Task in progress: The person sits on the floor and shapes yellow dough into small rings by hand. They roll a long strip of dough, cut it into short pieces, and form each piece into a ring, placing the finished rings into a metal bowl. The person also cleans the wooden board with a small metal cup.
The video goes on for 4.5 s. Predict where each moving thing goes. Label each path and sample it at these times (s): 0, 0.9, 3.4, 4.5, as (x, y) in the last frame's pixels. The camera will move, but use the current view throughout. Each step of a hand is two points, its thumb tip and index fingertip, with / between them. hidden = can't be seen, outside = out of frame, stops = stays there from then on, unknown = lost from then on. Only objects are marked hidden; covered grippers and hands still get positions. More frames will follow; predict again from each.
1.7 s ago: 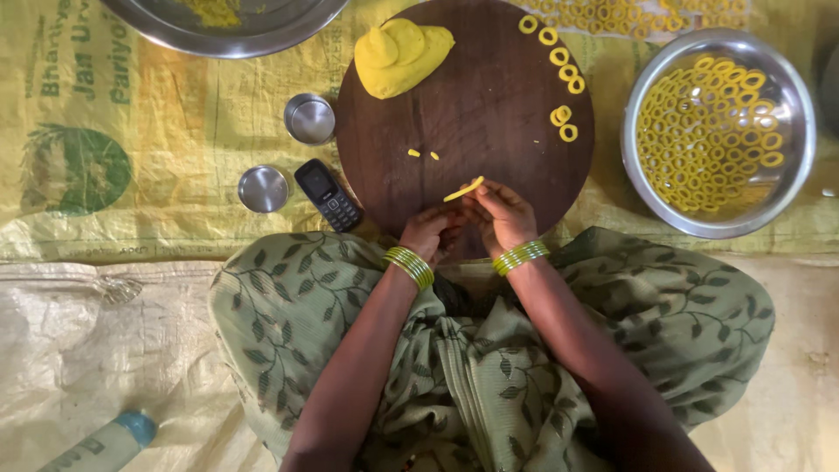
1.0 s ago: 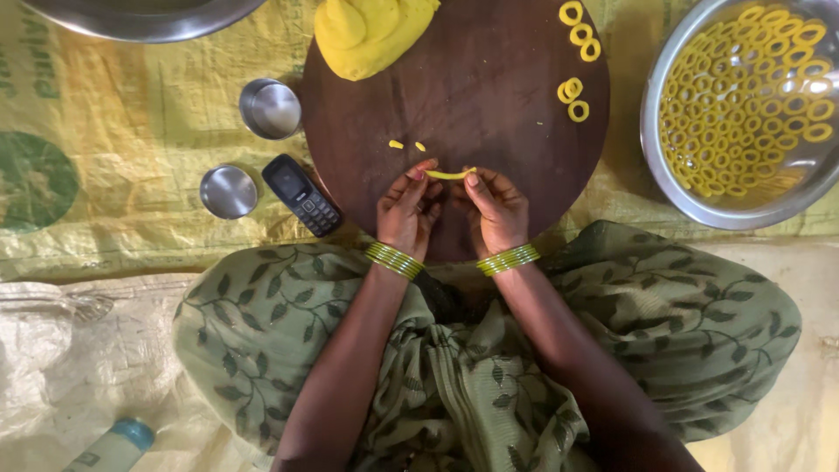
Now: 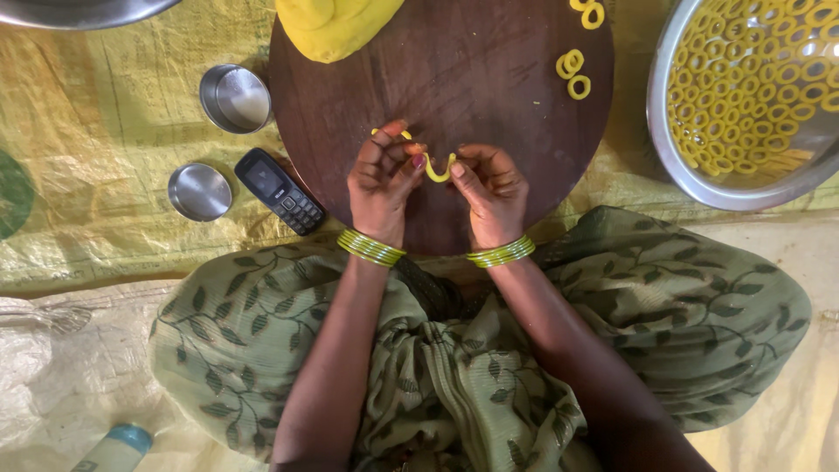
yellow dough strip: (439, 176) (432, 175) (391, 179) (430, 214)
left hand: (418, 160)/(400, 127) (427, 161)/(400, 120) (375, 196)/(362, 168) (423, 201)/(412, 168)
right hand: (457, 166)/(461, 151) (444, 177)/(440, 165) (497, 200)/(485, 184) (451, 213)/(440, 201)

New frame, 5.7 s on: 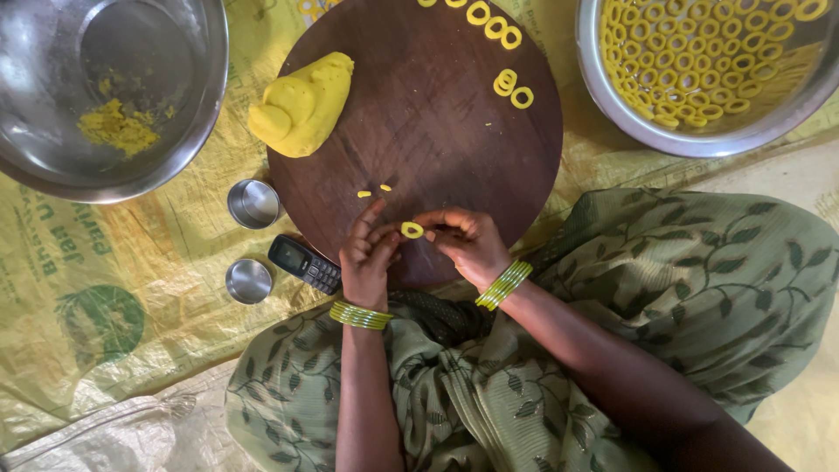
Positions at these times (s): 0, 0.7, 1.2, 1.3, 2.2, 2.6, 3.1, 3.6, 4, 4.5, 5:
yellow dough strip: (412, 229) (404, 232) (399, 226) (400, 227) (393, 239) (403, 221) (418, 192) (422, 190) (411, 184) (398, 190) (390, 191)
left hand: (395, 235)/(382, 201) (388, 225)/(388, 203) (393, 228)/(380, 198) (393, 228)/(381, 198) (350, 221)/(375, 201) (354, 196)/(317, 161) (422, 218)/(367, 155) (402, 232)/(347, 171) (438, 210)/(393, 175) (459, 222)/(434, 171) (432, 209)/(375, 183)
right hand: (428, 237)/(417, 223) (433, 229)/(421, 215) (419, 272)/(411, 207) (418, 275)/(413, 206) (426, 257)/(410, 210) (423, 249)/(418, 203) (432, 234)/(431, 188) (449, 219)/(451, 170) (447, 211)/(455, 166) (458, 191)/(470, 149) (460, 188)/(474, 146)

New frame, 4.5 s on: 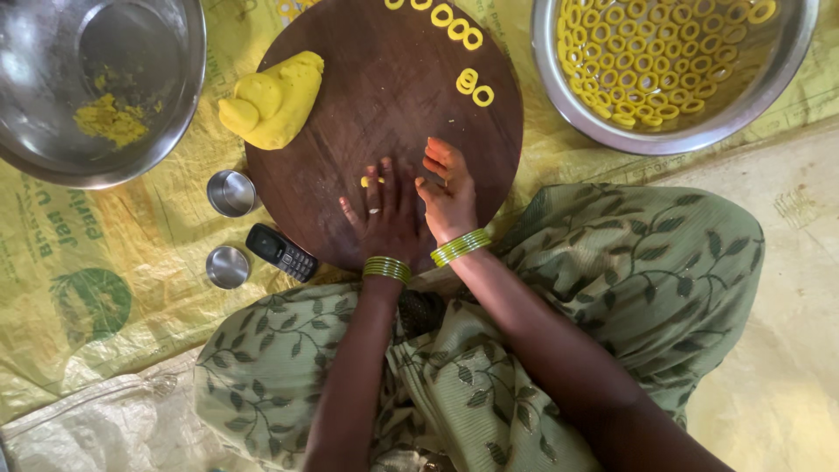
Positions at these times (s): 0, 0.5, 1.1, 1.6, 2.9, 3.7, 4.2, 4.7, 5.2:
yellow dough strip: (364, 182) (357, 184) hidden hidden hidden (347, 170) (355, 170) (362, 171) hidden
left hand: (425, 213)/(398, 164) (397, 201)/(344, 176) (400, 202)/(349, 171) (412, 206)/(365, 170) (415, 200)/(369, 167) (390, 193)/(341, 162) (382, 155)/(336, 120) (421, 202)/(384, 156) (369, 199)/(324, 167)
right hand: (421, 182)/(431, 143) (423, 180)/(435, 140) (423, 177)/(435, 138) (422, 177)/(433, 137) (423, 173)/(433, 134) (422, 173)/(433, 137) (425, 170)/(444, 135) (425, 167)/(445, 133) (432, 165)/(452, 135)

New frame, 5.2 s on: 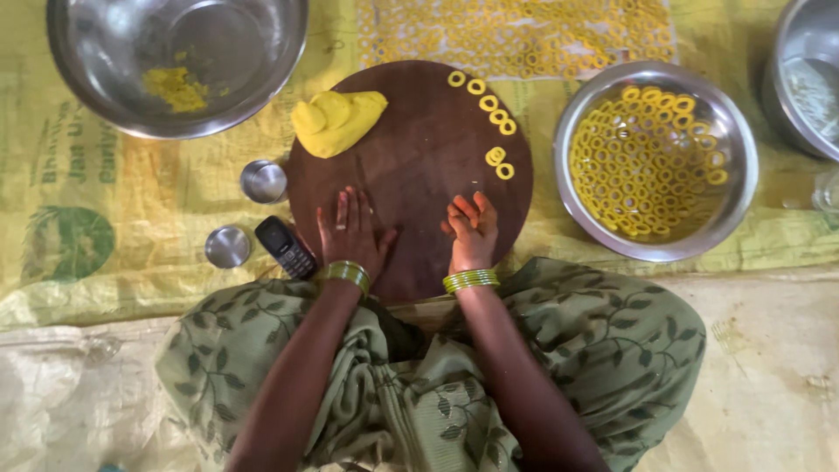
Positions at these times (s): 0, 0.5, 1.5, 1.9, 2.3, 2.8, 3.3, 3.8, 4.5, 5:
small steel cup: (227, 246) (227, 246) (227, 246) (227, 246) (227, 246) (237, 260) (246, 272) (379, 268) (384, 262) (379, 272)
left hand: (393, 229)/(360, 191) (428, 227)/(398, 187) (333, 137)/(321, 127) (351, 138)/(312, 96) (366, 149)/(313, 98) (234, 197)/(234, 196) (216, 260)/(216, 259) (364, 260)/(361, 249) (319, 226)/(311, 211) (344, 252)/(332, 239)
right hand: (456, 215)/(476, 196) (513, 220)/(529, 187) (565, 227)/(573, 187) (561, 221)/(568, 178) (530, 224)/(537, 188) (556, 250)/(559, 217) (518, 259)/(521, 225) (418, 248)/(390, 252) (370, 277)/(381, 240) (375, 281)/(377, 257)

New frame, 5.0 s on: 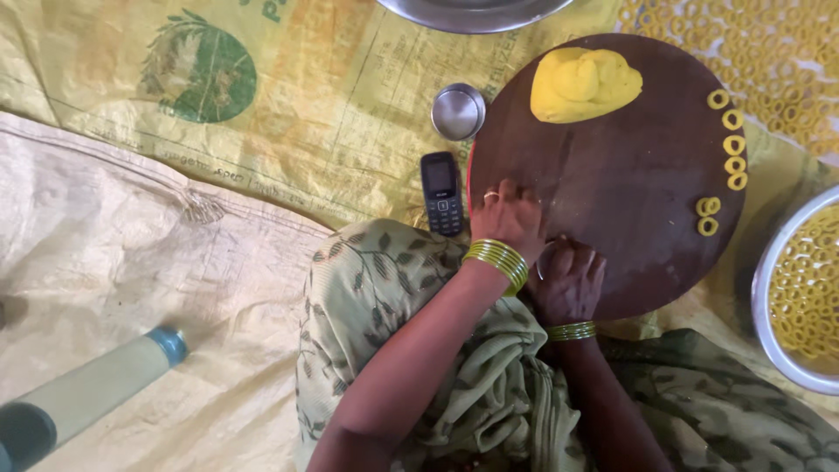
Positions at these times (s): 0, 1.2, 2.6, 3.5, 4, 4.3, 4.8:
small steel cup: (556, 260) (562, 207) (542, 251) (532, 247) (558, 197) (552, 206) (544, 220)
left hand: (532, 222)/(523, 200) (529, 201)/(524, 181) (525, 199)/(523, 168) (514, 195)/(518, 153) (515, 196)/(533, 153) (525, 193)/(542, 153) (517, 197)/(544, 148)
right hand: (536, 262)/(558, 242) (539, 197)/(578, 183) (517, 243)/(547, 224) (500, 241)/(537, 217) (528, 198)/(559, 180) (511, 224)/(534, 206) (501, 232)/(529, 208)

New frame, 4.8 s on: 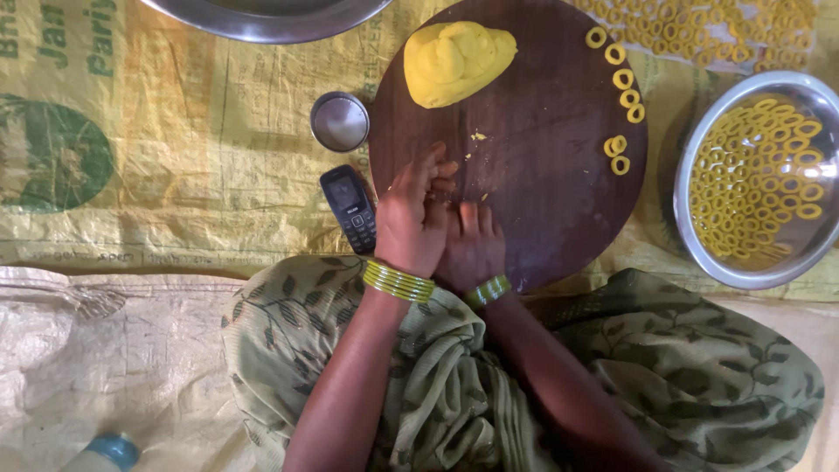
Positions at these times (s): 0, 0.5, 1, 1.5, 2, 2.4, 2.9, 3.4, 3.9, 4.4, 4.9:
small steel cup: (462, 218) (456, 236) (451, 192) (460, 157) (483, 223) (489, 170) (499, 197) (489, 241) (506, 182) (513, 150) (484, 225)
left hand: (426, 202)/(438, 147) (381, 191)/(371, 141) (372, 189)/(357, 142) (373, 192)/(357, 146) (369, 208)/(354, 157) (372, 206)/(357, 160) (380, 213)/(363, 167) (381, 206)/(367, 161) (380, 209)/(365, 164) (381, 210)/(368, 165) (386, 209)/(375, 163)
right hand: (427, 237)/(448, 206) (425, 233)/(446, 200) (425, 201)/(448, 172) (433, 168)/(457, 145) (459, 223)/(479, 194) (464, 181)/(485, 164) (474, 205)/(496, 185) (468, 243)/(487, 223) (482, 187)/(506, 172) (489, 155)/(512, 143) (464, 223)/(483, 196)

